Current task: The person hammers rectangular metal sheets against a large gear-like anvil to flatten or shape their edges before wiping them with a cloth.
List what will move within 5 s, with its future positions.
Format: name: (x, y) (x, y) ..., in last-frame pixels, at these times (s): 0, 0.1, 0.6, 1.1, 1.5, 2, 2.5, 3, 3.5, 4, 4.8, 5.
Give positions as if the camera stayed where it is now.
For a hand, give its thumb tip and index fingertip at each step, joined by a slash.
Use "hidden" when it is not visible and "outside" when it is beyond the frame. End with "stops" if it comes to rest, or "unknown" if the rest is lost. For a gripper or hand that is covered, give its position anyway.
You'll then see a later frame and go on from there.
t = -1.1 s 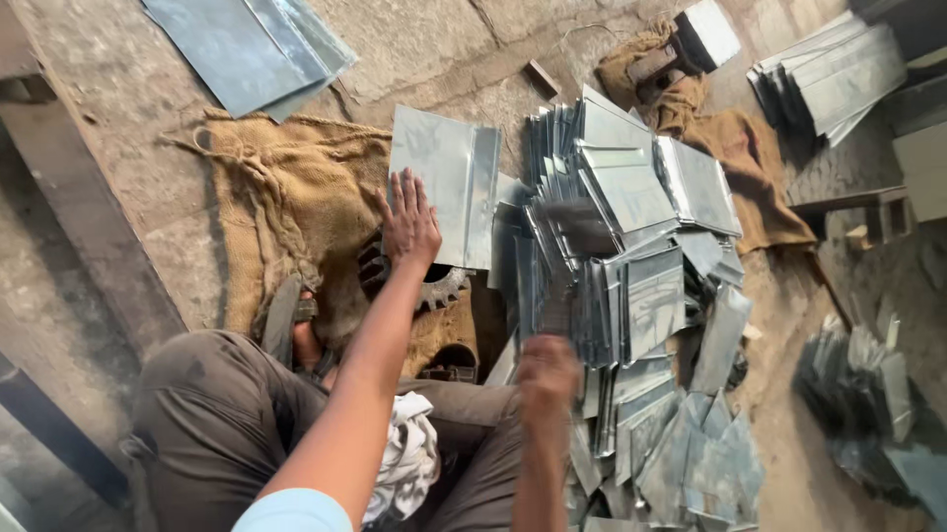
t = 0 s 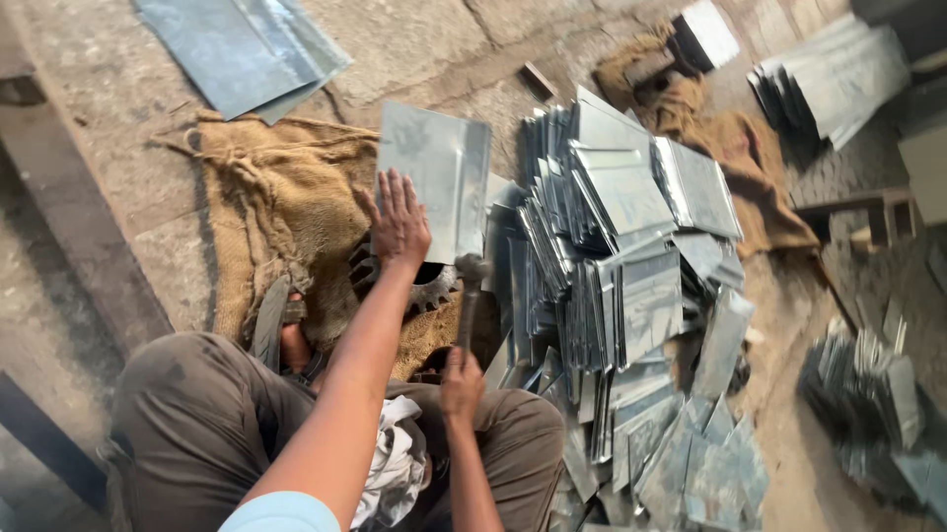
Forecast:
metal hammer: (466, 310) (494, 298) (579, 299) (489, 307) (806, 427) (561, 281) (480, 285) (484, 302) (466, 294) (481, 298) (525, 289) (664, 369)
rectangular creased metal sheet: (432, 183) (431, 181) (427, 195) (433, 196) (434, 193) (428, 187) (427, 182) (425, 192) (424, 191) (420, 200) stops
left hand: (419, 202)/(404, 172) (420, 203)/(403, 173) (421, 216)/(407, 183) (426, 215)/(411, 182) (426, 216)/(412, 182) (417, 209)/(404, 175) (417, 207)/(404, 173) (415, 213)/(404, 179) (413, 214)/(401, 181) (410, 218)/(396, 184) (415, 225)/(402, 190) (415, 225)/(401, 191)
right hand: (457, 349)/(449, 360) (478, 344)/(466, 356) (543, 351)/(534, 353) (547, 355)/(563, 356) (708, 414)/(669, 380) (538, 344)/(526, 337) (467, 327)/(457, 341) (467, 342)/(458, 352) (460, 336)/(456, 342) (478, 354)/(463, 364) (501, 359)/(488, 360) (549, 378)/(530, 368)

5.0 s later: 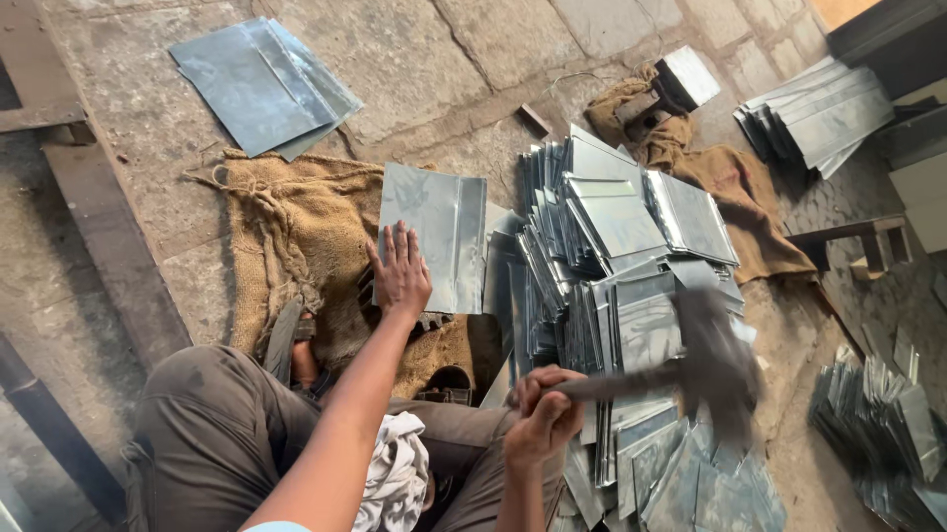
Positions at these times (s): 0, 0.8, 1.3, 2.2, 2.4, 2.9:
metal hammer: (658, 380) (478, 319) (543, 343) (558, 347) (560, 337) (501, 333)
rectangular creased metal sheet: (432, 239) (425, 242) (406, 269) (423, 272) (421, 273) (413, 248)
left hand: (423, 257)/(409, 227) (413, 259)/(400, 228) (384, 287)/(362, 283) (362, 244)/(355, 243) (322, 256)/(294, 242) (369, 288)/(347, 297)
right hand: (550, 393)/(532, 384) (472, 368)/(464, 378) (530, 388)/(511, 400) (537, 384)/(518, 390) (535, 382)/(517, 389) (487, 366)/(479, 377)

